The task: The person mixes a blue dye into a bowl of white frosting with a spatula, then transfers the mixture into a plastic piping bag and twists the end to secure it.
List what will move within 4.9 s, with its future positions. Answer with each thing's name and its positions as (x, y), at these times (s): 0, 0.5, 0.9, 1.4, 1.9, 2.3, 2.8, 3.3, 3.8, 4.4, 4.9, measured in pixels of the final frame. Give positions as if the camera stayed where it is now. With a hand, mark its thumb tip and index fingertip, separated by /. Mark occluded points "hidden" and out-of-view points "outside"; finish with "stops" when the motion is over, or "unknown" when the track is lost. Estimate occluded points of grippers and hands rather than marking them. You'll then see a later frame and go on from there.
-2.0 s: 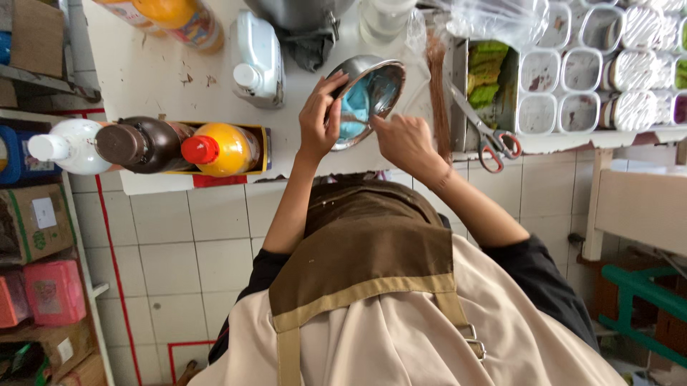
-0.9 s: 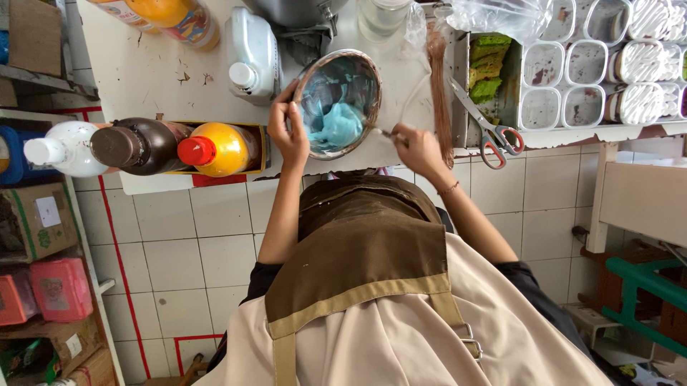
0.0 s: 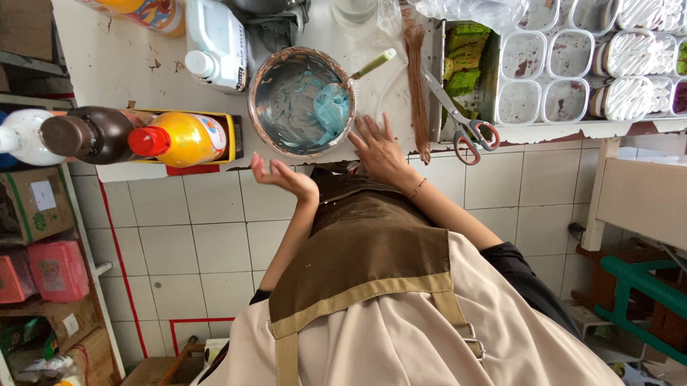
clear plastic piping bag: (382, 102) (435, 125) (441, 120) (474, 172) (450, 230) (346, 202) (238, 232) (229, 203) (263, 206) (373, 216) (545, 240)
left hand: (273, 161)/(257, 158) (372, 136)/(379, 134) (413, 114)/(395, 96) (368, 134)/(374, 125) (361, 189)/(317, 149) (328, 190)/(327, 177) (223, 225)/(236, 228) (230, 200)/(245, 201) (254, 191)/(272, 193) (378, 157)/(366, 144) (450, 193)/(436, 166)
right hand: (356, 151)/(348, 125) (432, 160)/(454, 119) (438, 183)/(453, 140) (488, 165)/(539, 128) (447, 132)/(513, 73) (346, 92)/(350, 35) (304, 2)/outside outside outside (439, 200)/(460, 170) (489, 199)/(500, 194)

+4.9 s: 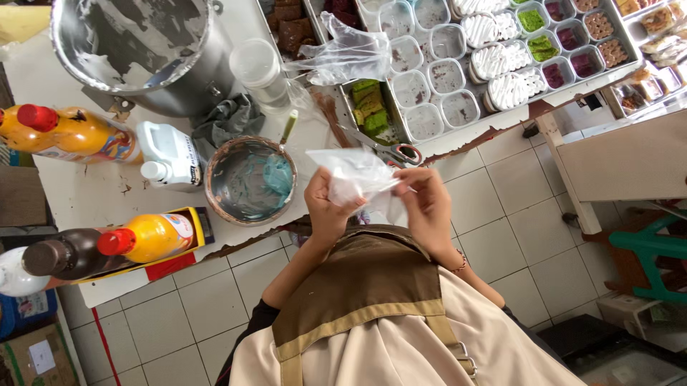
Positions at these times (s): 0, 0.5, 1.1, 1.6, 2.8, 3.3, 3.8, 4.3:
green-handled spatula: (283, 139) (283, 139) (283, 139) (283, 139) (283, 139) (283, 139) (293, 138) (307, 153)
clear plastic piping bag: (356, 179) (376, 197) (350, 223) (304, 245) (281, 216) (285, 245) (277, 243) (292, 218)
left hand: (363, 197)/(348, 181) (324, 180)/(329, 176) (281, 236)/(324, 218) (250, 267)/(275, 236) (261, 216)/(260, 189) (260, 228)/(271, 226) (289, 245)/(281, 226) (290, 216)/(294, 211)
right hand: (394, 190)/(397, 182) (410, 197)/(417, 187) (367, 163)/(364, 173) (606, 37)/(596, 32) (273, 171)/(273, 167) (257, 191)/(253, 173) (301, 128)/(304, 122) (313, 140)/(319, 139)

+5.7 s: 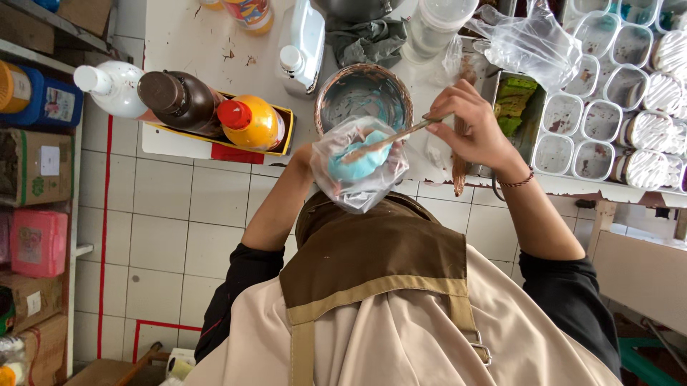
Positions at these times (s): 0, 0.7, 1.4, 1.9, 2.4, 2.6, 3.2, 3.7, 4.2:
green-handled spatula: (399, 135) (415, 102) (381, 160) (390, 152) (388, 165) (394, 161) (394, 134) (373, 161) (386, 162)
clear plastic piping bag: (359, 163) (313, 183) (319, 169) (304, 190) (336, 174) (335, 183) (306, 161) (321, 181) (336, 174)
left hand: (370, 175)/(392, 139) (294, 171)/(330, 159) (300, 149)/(319, 137) (306, 178)/(327, 140) (318, 201)/(358, 142) (318, 208)/(351, 153) (291, 187)/(317, 144) (299, 183)/(335, 144) (306, 194)/(350, 154)
right hand: (427, 128)/(434, 120) (452, 94)/(460, 92) (400, 166)/(406, 171) (414, 171)/(416, 169) (422, 168)/(424, 157) (429, 150)/(434, 150) (414, 129)/(413, 129) (390, 180)/(390, 183) (419, 164)/(422, 157)

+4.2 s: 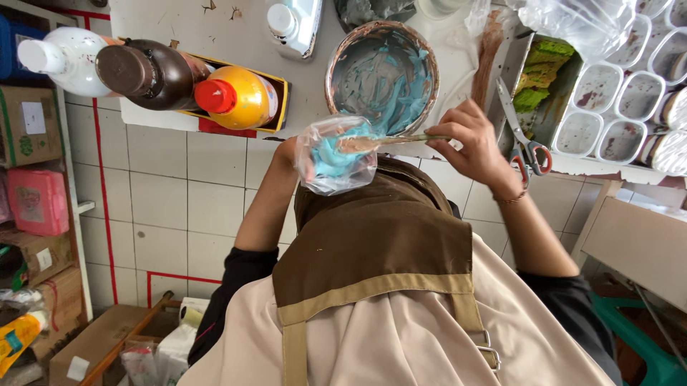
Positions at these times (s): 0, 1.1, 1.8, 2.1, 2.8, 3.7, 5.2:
green-handled spatula: (393, 139) (418, 126) (380, 148) (396, 149) (413, 15) (456, 126) (431, 130)
clear plastic piping bag: (336, 154) (337, 130) (336, 150) (344, 159) (342, 159) (350, 133) (359, 129)
left hand: (302, 178)/(351, 130) (320, 171)/(364, 118) (306, 174)/(346, 118) (304, 175)/(341, 116) (318, 172)/(342, 110) (328, 160)/(347, 100) (327, 178)/(341, 102)
right hand: (430, 142)/(434, 134) (440, 128)/(439, 133) (417, 150)/(417, 140) (437, 145)/(433, 139) (440, 21)/(444, 19) (482, 120)/(483, 123) (469, 135)/(454, 129)

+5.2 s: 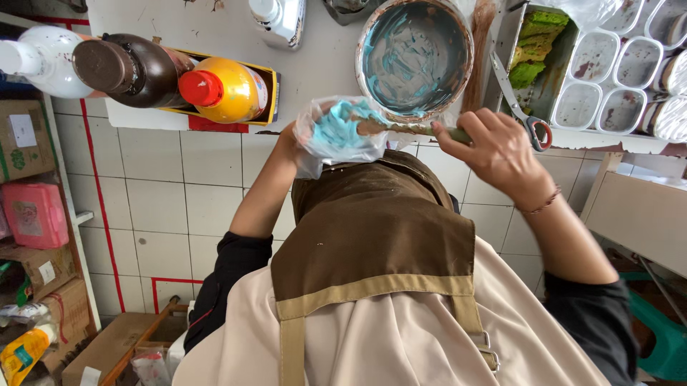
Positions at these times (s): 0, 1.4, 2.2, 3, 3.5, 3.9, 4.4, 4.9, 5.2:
green-handled spatula: (411, 130) (391, 125) (396, 128) (398, 64) stops
clear plastic piping bag: (338, 133) (307, 120) (330, 136) (350, 142) (371, 165) (455, 157) (530, 179) (507, 174) (477, 151)
scissors with red and gray handles: (520, 114) (520, 114) (520, 114) (520, 114) (520, 114) (520, 114) (520, 114) (515, 127) (513, 132)
left hand: (308, 184)/(319, 106) (327, 183)/(332, 97) (328, 200)/(322, 107) (339, 201)/(336, 92) (347, 189)/(340, 95) (391, 158)/(388, 148) (531, 196)/(538, 192) (513, 178)/(527, 131) (467, 91)/(459, 111)
right hand: (451, 133)/(435, 127) (411, 119)/(414, 138) (436, 131)/(437, 122) (408, 116)/(386, 117) (415, 167)/(423, 154) (534, 163)/(545, 159) (563, 177)/(610, 112) (526, 199)/(573, 152) (524, 160)/(542, 144)

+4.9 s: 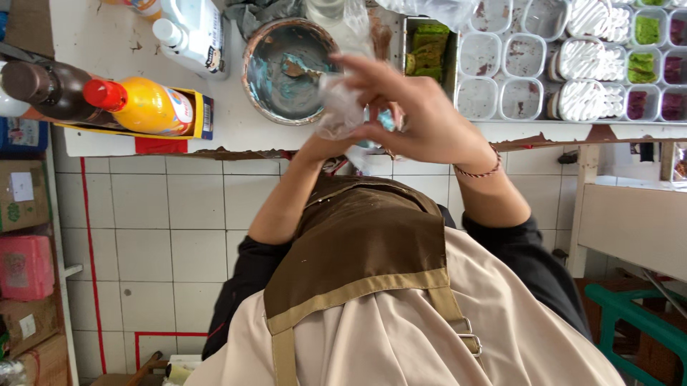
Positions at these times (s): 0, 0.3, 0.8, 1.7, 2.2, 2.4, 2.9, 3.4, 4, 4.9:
clear plastic piping bag: (356, 116) (324, 98) (240, 56) (178, 29) (178, 26) (180, 25) (180, 27) (181, 22) (287, 119) (268, 109)
scissors with red and gray handles: (413, 104) (425, 116) (426, 120) (285, 82) (283, 77) (286, 79) (304, 93) (338, 130) (329, 122) (299, 93)
left hand: (382, 129)/(386, 87) (282, 36)/(296, 63) (120, 24)/(152, 54) outside/(113, 27) outside/(110, 20) outside/(113, 20) outside/(111, 16) outside (289, 92)/(330, 68) (248, 6)/(221, 47)
right hand: (365, 129)/(356, 61) (433, 136)/(444, 118) (430, 143)/(441, 127) (278, 127)/(292, 73) (274, 122)/(289, 67) (276, 121)/(291, 70) (294, 129)/(309, 85) (334, 147)/(349, 135) (363, 63)/(392, 55) (278, 132)/(257, 140)

